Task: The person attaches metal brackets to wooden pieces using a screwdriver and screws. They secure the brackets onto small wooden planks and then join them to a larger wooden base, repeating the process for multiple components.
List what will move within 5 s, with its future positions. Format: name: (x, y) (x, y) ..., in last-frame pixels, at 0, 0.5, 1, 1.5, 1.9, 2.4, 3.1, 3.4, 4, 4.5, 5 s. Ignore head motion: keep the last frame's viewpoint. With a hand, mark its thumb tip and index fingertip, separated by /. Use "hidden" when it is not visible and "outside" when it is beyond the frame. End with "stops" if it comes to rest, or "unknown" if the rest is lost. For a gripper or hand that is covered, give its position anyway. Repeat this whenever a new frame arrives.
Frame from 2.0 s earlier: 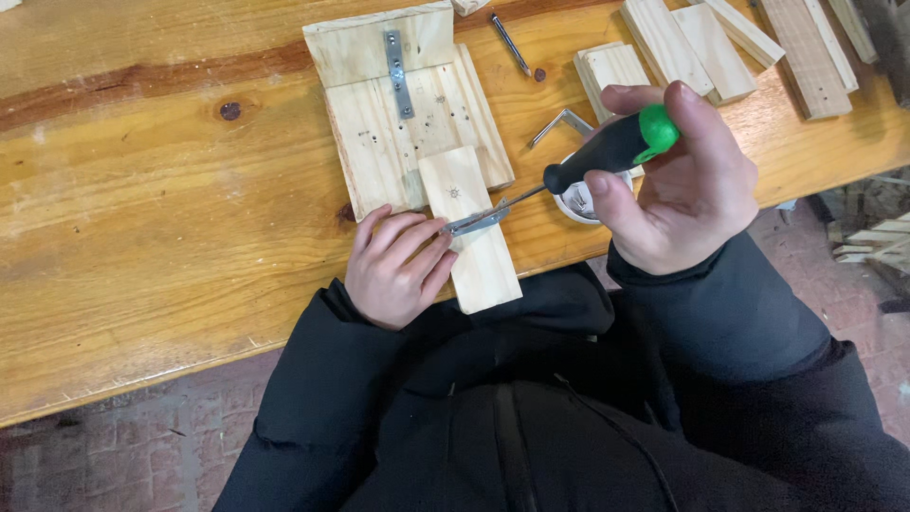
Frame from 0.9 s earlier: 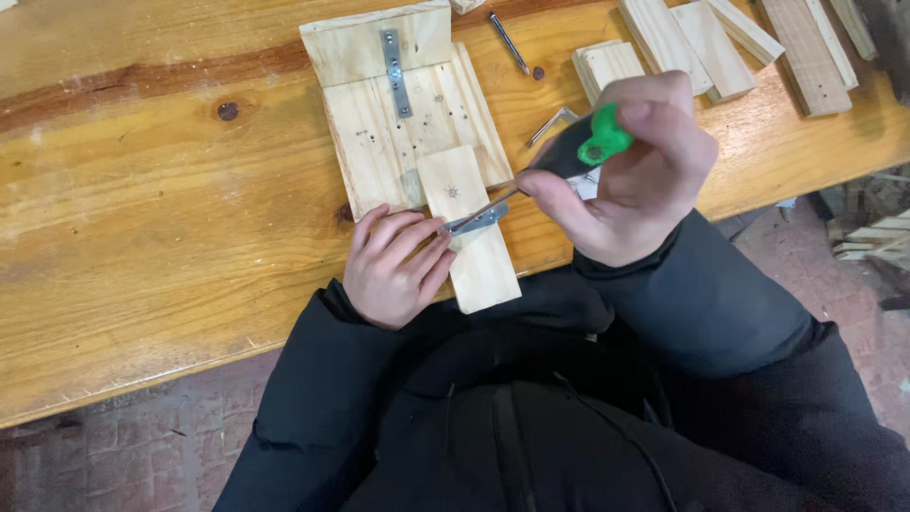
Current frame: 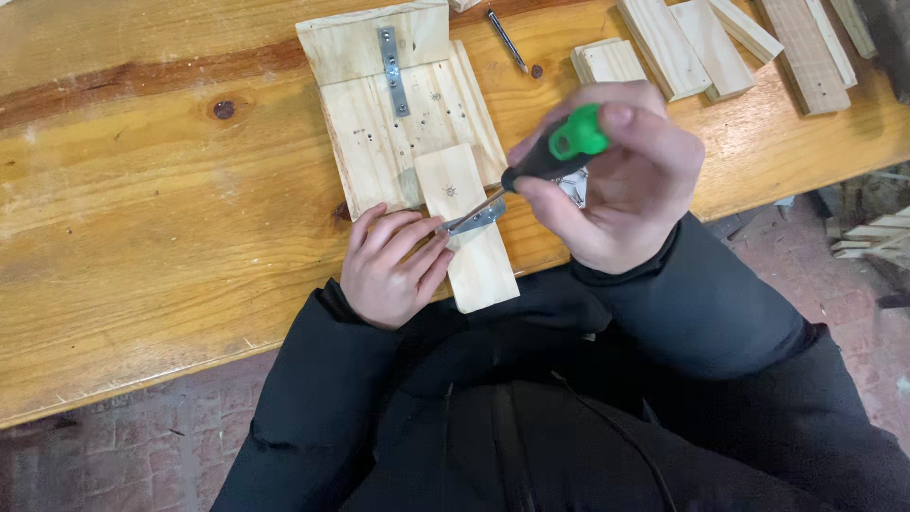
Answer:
green and black screwdriver: (533, 165) (538, 166) (533, 162) (547, 159) (543, 163) (544, 171) (539, 171) (533, 179) (607, 124) (554, 136) (522, 180)
right hand: (524, 177)/(609, 124) (513, 180)/(617, 119) (518, 179)/(609, 107) (524, 166)/(633, 113) (526, 174)/(635, 117) (516, 174)/(635, 142) (534, 185)/(627, 147) (538, 195)/(617, 158) (602, 126)/(718, 69) (548, 149)/(570, 142) (515, 201)/(526, 181)

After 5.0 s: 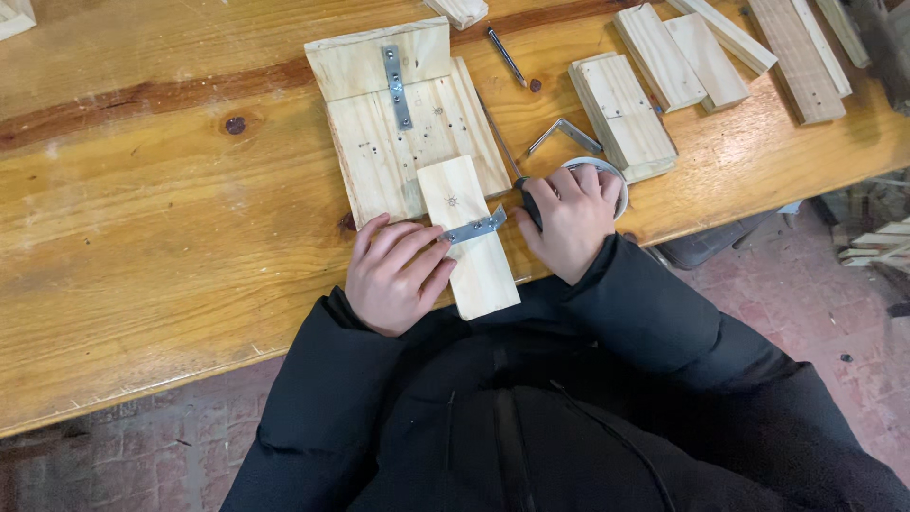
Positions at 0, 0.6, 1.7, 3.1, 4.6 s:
small wooden plank with metal bracket: (469, 236) (470, 238) (440, 238) (554, 110) (507, 186)
wooden base with upright side and bracket: (408, 131) (408, 131) (408, 131) (410, 136) (429, 209)
left hand: (453, 259)/(449, 244) (456, 262)/(449, 244) (419, 242)/(408, 216) (408, 193)/(391, 145) (467, 274)/(445, 221)
right hand: (518, 211)/(528, 191) (491, 214)/(492, 212) (466, 211)/(456, 190) (557, 115)/(579, 97) (506, 188)/(507, 172)

